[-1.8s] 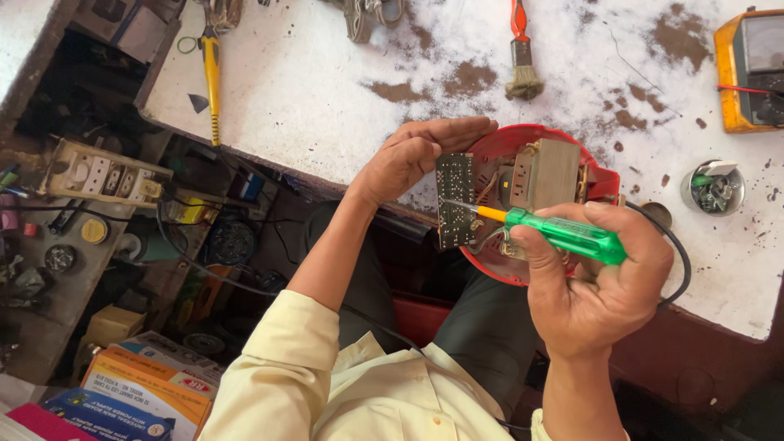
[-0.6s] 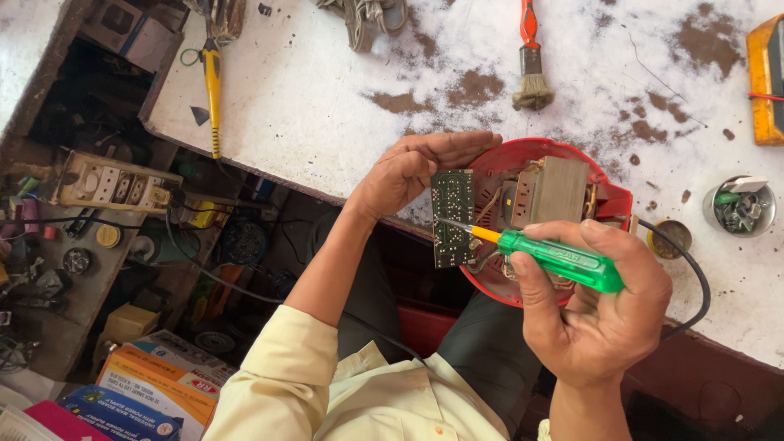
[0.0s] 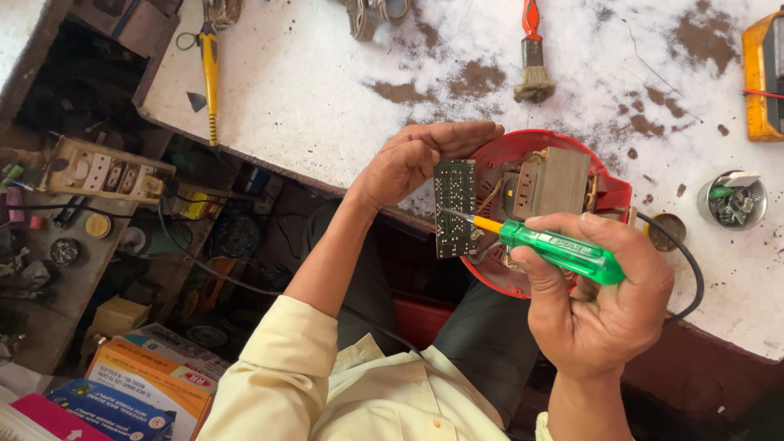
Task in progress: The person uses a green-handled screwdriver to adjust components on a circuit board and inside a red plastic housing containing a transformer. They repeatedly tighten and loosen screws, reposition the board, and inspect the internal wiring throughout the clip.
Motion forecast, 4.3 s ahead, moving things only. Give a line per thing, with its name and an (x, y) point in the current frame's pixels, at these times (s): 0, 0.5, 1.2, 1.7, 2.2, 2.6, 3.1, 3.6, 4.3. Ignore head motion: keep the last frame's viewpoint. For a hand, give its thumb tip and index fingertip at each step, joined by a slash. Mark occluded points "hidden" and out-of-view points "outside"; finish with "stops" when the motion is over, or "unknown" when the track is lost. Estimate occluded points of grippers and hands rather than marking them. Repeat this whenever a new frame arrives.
green-handled screwdriver: (530, 240) (528, 243) (544, 224) (528, 215) (513, 212) (532, 223) (533, 250) stops
right hand: (522, 246)/(597, 228) (522, 249)/(598, 231) (539, 229)/(619, 219) (517, 222)/(592, 207) (498, 215)/(564, 197) (522, 228)/(601, 217) (528, 256)/(604, 244) (523, 255)/(596, 246) (520, 256)/(594, 244)

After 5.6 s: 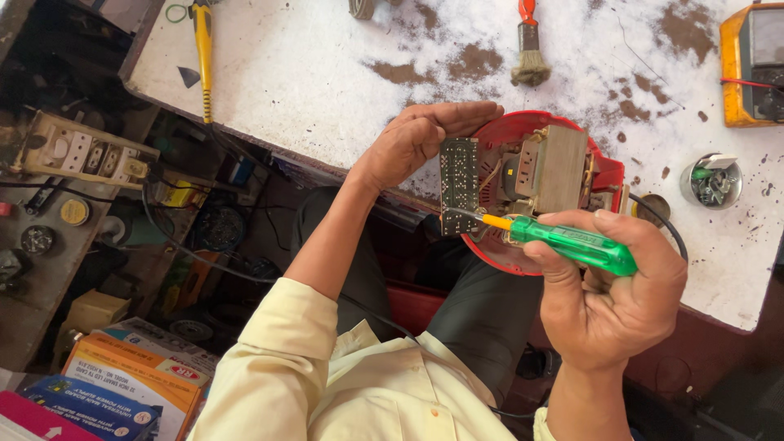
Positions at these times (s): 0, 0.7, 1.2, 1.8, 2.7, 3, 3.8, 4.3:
green-handled screwdriver: (539, 235) (535, 236) (541, 236) (537, 237) outside (763, 317) (742, 300) (729, 288)
dark green circuit board: (459, 186) (461, 186) (460, 186) (462, 186) (479, 183) (477, 182) (459, 192) (459, 192)
left hand: (433, 139)/(490, 111) (434, 138)/(489, 110) (435, 138)/(490, 110) (435, 139)/(492, 110) (466, 131)/(503, 108) (472, 129)/(491, 109) (217, 192)/(220, 192) (163, 180)/(185, 166)
right hand: (536, 238)/(608, 226) (530, 243)/(602, 231) (538, 242)/(612, 233) (530, 242)/(607, 230) outside (765, 326)/(780, 353) (668, 250)/(687, 251) (723, 285)/(750, 291)

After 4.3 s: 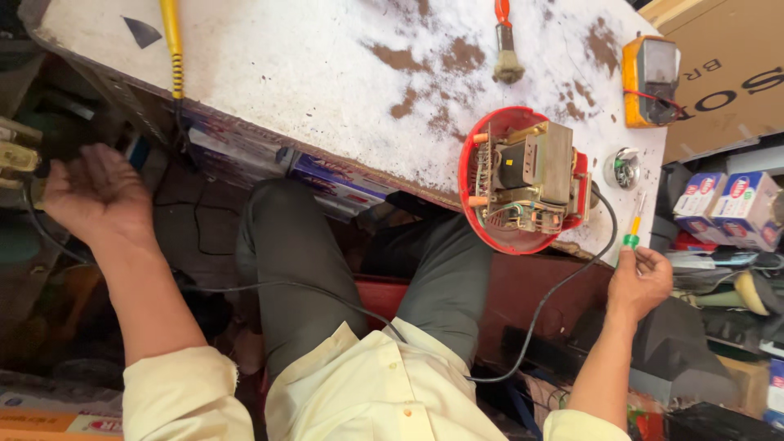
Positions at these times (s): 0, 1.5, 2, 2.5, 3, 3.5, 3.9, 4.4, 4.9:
green-handled screwdriver: (631, 240) hidden hidden hidden (608, 235) (616, 228) stops
dark green circuit board: (486, 169) (486, 169) (486, 169) (486, 169) (486, 169) (486, 169) (535, 160) (541, 166) (524, 160)
black power cord with plug: (382, 320) (382, 320) (323, 285) (341, 292) (372, 309) stops
left hand: (45, 159)/(71, 142) (45, 165)/(48, 163) (7, 155)/(28, 156) (11, 190)/(31, 186) (164, 221)/(161, 213) (467, 229)/(469, 115) (469, 223)/(473, 107) (473, 217)/(474, 118) (467, 212)/(470, 126)

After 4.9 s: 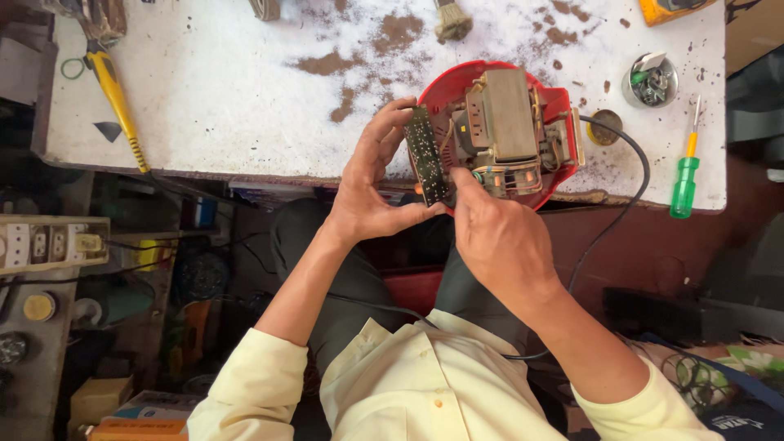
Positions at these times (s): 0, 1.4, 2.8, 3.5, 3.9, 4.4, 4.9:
green-handled screwdriver: (688, 164) (688, 164) (689, 163) (705, 167) (716, 170) (607, 209) (592, 197)
dark green circuit board: (426, 156) (421, 144) (436, 144) (438, 144) (434, 148) stops
left hand: (438, 208)/(407, 118) (434, 191)/(398, 149) (439, 188)/(441, 190) (443, 184)/(443, 180) (439, 188)/(444, 172) (439, 184)/(447, 185) (431, 187)/(438, 188)
right hand: (460, 199)/(456, 173) (616, 190)/(614, 182) (669, 198)/(675, 191) unknown

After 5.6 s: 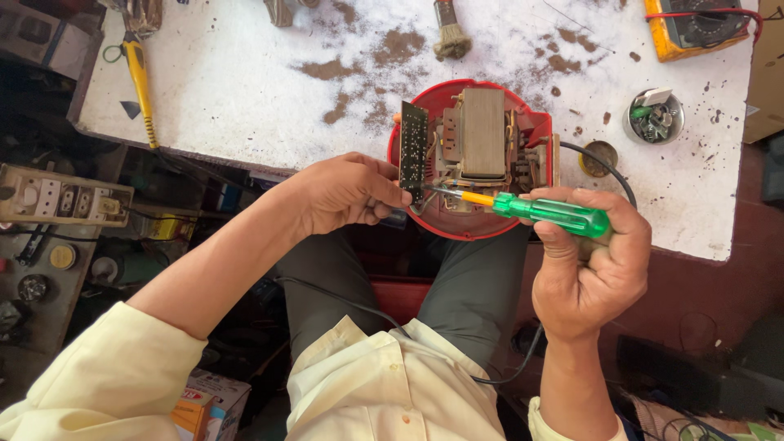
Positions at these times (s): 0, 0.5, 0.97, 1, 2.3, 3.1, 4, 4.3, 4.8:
green-handled screwdriver: (518, 207) (523, 207) (519, 204) (518, 203) (519, 184) (512, 169) (509, 162) (518, 179) (435, 233)
dark green circuit board: (413, 152) (406, 150) (404, 152) (404, 153) (399, 148) (390, 149) stops
left hand: (404, 196)/(404, 193) (394, 195)/(380, 188) (395, 197)/(389, 192) (394, 198)/(393, 193) (388, 197)/(358, 190) (387, 197)/(378, 195) (389, 199)/(381, 195) (385, 201)/(393, 194) (379, 202)/(369, 200)
right hand: (543, 220)/(583, 203) (549, 218)/(590, 202) (546, 219)/(606, 204) (546, 218)/(607, 205) (535, 182)/(621, 181) (556, 173)/(611, 157) (524, 163)/(605, 146) (513, 178)/(620, 164) (413, 216)/(416, 190)

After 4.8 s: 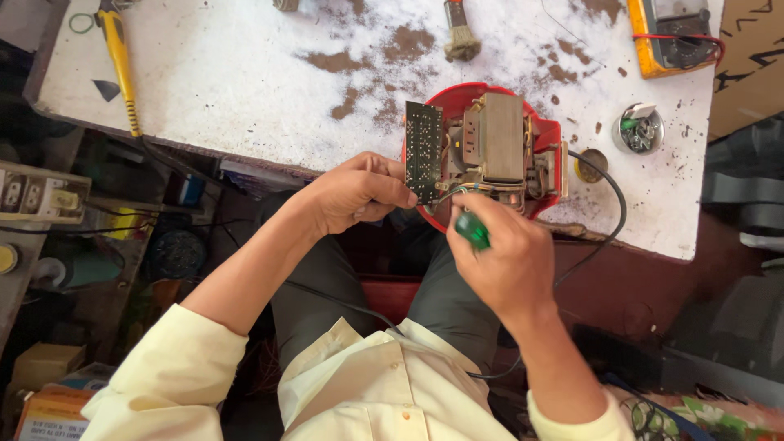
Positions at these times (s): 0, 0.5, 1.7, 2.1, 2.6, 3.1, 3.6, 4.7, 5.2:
green-handled screwdriver: (475, 233) (451, 214) (449, 216) (453, 215) (442, 219) (440, 218) (437, 220) (445, 208) (446, 214)
left hand: (409, 201)/(399, 199) (400, 204)/(404, 205) (409, 208)/(417, 208) (418, 224)/(381, 78) (419, 207)/(426, 89) (420, 210)/(425, 92) (420, 211)/(426, 92) (422, 203)/(424, 95) (422, 205)/(428, 90)
right hand: (453, 216)/(459, 191) (441, 210)/(434, 178) (452, 216)/(443, 174) (447, 212)/(442, 179) (437, 212)/(444, 170) (442, 213)/(443, 170) (443, 207)/(443, 170) (437, 201)/(444, 186) (439, 200)/(447, 186)

